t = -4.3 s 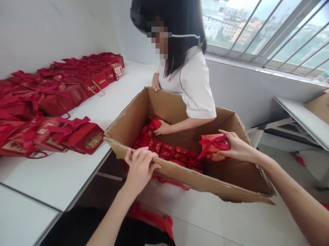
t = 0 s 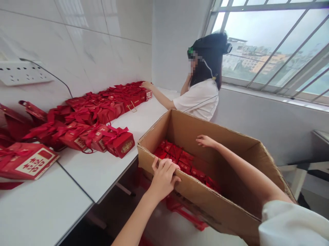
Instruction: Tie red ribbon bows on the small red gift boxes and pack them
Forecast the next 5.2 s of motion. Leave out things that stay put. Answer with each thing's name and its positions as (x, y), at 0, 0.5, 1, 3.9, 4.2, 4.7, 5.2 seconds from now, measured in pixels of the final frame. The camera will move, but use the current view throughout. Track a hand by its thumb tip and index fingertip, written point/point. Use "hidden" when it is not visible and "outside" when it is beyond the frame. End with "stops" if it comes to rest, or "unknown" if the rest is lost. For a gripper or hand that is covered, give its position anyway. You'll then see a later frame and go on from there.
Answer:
red gift box with gold characters and bow: (76, 137) (76, 137) (76, 137) hidden (81, 150) outside outside
left hand: (178, 175)/(178, 170) (169, 196)/(177, 175) outside outside outside unknown
right hand: (194, 141)/(194, 139) (185, 216)/(179, 217) outside unknown

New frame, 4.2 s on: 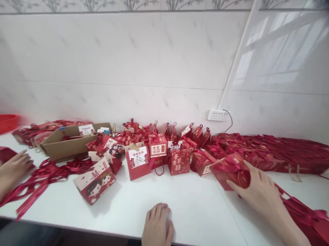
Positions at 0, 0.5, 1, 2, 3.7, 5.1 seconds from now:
red gift box with gold characters and bow: (230, 172) (168, 214) (171, 214) (178, 213) hidden (177, 211)
left hand: (167, 220)/(172, 211) (153, 211)/(158, 200) unknown
right hand: (229, 177)/(243, 161) outside/(171, 198) (259, 151)/(255, 145) (202, 210)/(199, 227) outside/(315, 173) (199, 216)/(202, 232)

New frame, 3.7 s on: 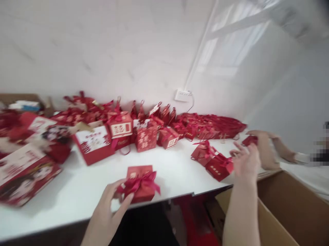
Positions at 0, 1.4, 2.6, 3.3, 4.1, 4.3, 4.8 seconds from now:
red gift box with gold characters and bow: hidden (142, 184) (141, 185) (142, 190) (142, 195) stops
right hand: (245, 142)/(236, 136) (160, 183)/(163, 194) (152, 188)/(158, 196) (155, 179)/(160, 190) (154, 184)/(161, 194) (157, 187)/(160, 190) (148, 215)/(154, 169)

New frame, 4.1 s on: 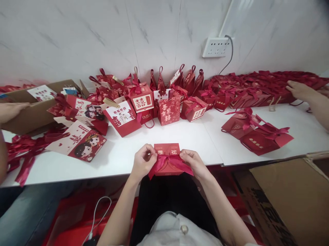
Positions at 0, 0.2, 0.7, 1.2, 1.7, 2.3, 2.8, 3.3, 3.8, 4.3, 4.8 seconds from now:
red gift box with gold characters and bow: (168, 159) (168, 159) (168, 159) (169, 156) (170, 158) (177, 158) (179, 158) (208, 160) (295, 192) hidden hidden
left hand: (157, 153)/(154, 155) (157, 155)/(154, 150) (156, 151)/(153, 154) (157, 152)/(153, 153) (164, 156)/(165, 155) (162, 150)/(159, 152) (164, 147)/(162, 149) (219, 179)/(228, 179) (294, 156)/(299, 156) outside outside
right hand: (178, 152)/(186, 160) (182, 154)/(185, 157) (174, 175)/(178, 138) (176, 175)/(179, 141) (176, 175)/(180, 141) (182, 174)/(191, 142) (186, 174)/(194, 143) (211, 179)/(232, 150) (294, 215)/outside unknown

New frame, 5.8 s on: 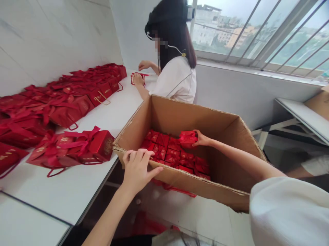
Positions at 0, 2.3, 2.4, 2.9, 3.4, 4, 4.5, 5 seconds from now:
red gift box with gold characters and bow: (188, 139) hidden (186, 147) hidden hidden hidden hidden hidden
plain-topped red gift box with bow: (98, 146) (98, 146) (98, 146) (98, 146) (99, 156) outside outside hidden
left hand: (162, 165)/(153, 155) (164, 165)/(154, 153) (164, 165)/(154, 153) (154, 184)/(148, 169) outside unknown

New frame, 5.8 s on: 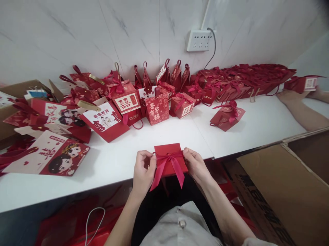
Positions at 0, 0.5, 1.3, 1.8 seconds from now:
plain-topped red gift box with bow: (170, 160) (170, 158) (264, 174) outside
left hand: (153, 156)/(151, 157) (159, 154)/(159, 158) (258, 136)/(255, 141) outside
right hand: (184, 151)/(187, 159) (177, 172)/(181, 137) (286, 194)/outside outside

